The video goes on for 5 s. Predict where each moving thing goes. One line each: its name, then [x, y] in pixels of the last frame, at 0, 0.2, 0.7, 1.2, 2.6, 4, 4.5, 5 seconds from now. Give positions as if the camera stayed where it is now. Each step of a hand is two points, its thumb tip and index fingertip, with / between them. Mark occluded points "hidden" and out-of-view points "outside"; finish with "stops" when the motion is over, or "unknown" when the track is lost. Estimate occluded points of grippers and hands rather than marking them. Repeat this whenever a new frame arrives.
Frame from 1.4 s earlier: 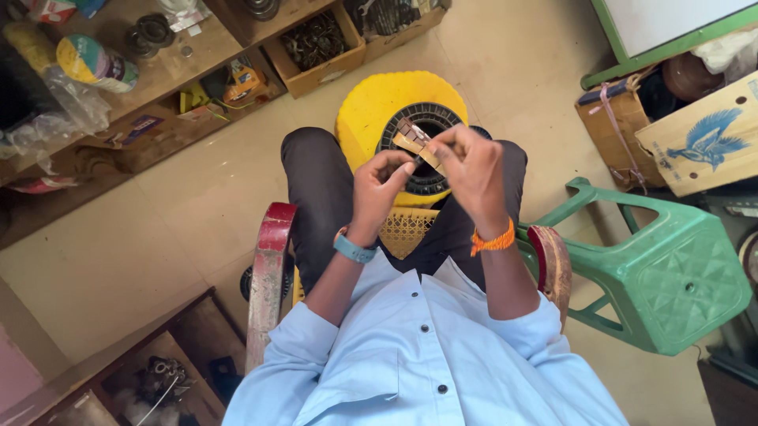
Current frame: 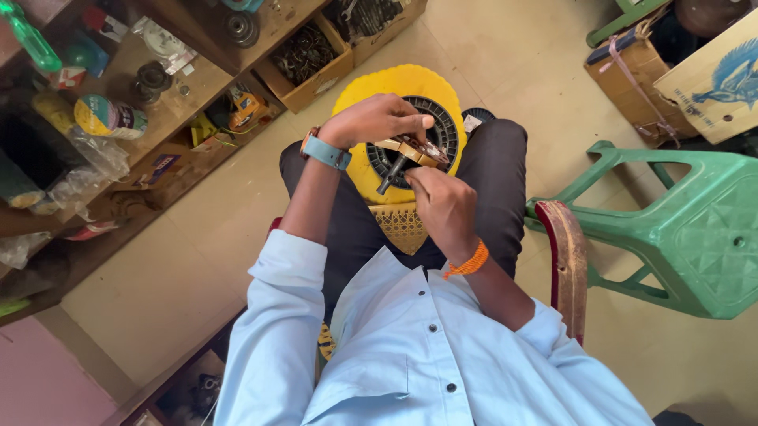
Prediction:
left hand: [432, 123]/[421, 140] [435, 117]/[424, 141] [389, 98]/[382, 89] [403, 179]/[396, 172] [420, 124]/[408, 135] [399, 155]/[394, 156] [417, 154]/[414, 141] [420, 147]/[415, 139]
right hand: [412, 177]/[412, 174] [413, 174]/[410, 171] [400, 186]/[393, 177] [417, 143]/[422, 141] [405, 186]/[407, 183] [472, 127]/[475, 130] [485, 155]/[485, 155] [401, 194]/[402, 189]

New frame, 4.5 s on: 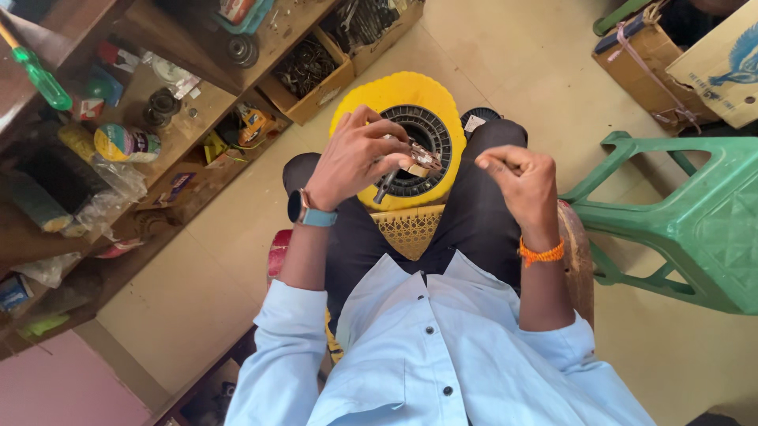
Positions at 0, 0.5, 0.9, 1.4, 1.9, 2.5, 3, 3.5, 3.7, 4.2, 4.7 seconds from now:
fan motor stator with copper windings and shaft: [412, 159] [410, 157] [411, 155] [402, 151] [401, 145] [401, 148] [403, 151] [404, 151] [405, 152] [409, 156] [401, 158]
left hand: [410, 163]/[407, 150] [412, 156]/[408, 148] [419, 148]/[412, 143] [368, 204]/[385, 184] [404, 164]/[402, 166] [395, 162]/[387, 168] [403, 186]/[393, 161] [404, 180]/[397, 158] [402, 181]/[398, 158] [405, 183]/[405, 157] [409, 149]/[411, 144]
right hand: [481, 159]/[481, 159] [396, 204]/[397, 199] [402, 205]/[402, 198] [399, 204]/[390, 195] [415, 128]/[418, 127] [439, 124]/[443, 122] [443, 134]/[449, 133] [443, 137]/[448, 139] [443, 136]/[446, 138] [451, 139]/[453, 141] [471, 134]/[474, 137]

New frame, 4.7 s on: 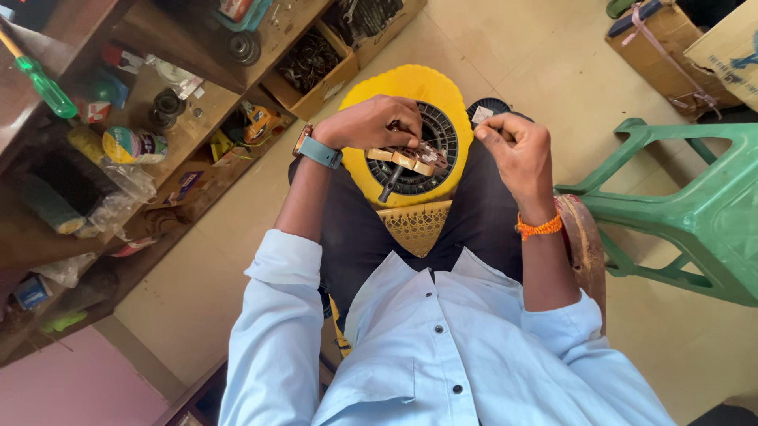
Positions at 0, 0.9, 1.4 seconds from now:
left hand: [415, 145]/[417, 140] [410, 112]/[417, 105] [411, 179]/[408, 175]
right hand: [479, 128]/[482, 132] [408, 191]/[396, 181] [419, 148]/[426, 145]

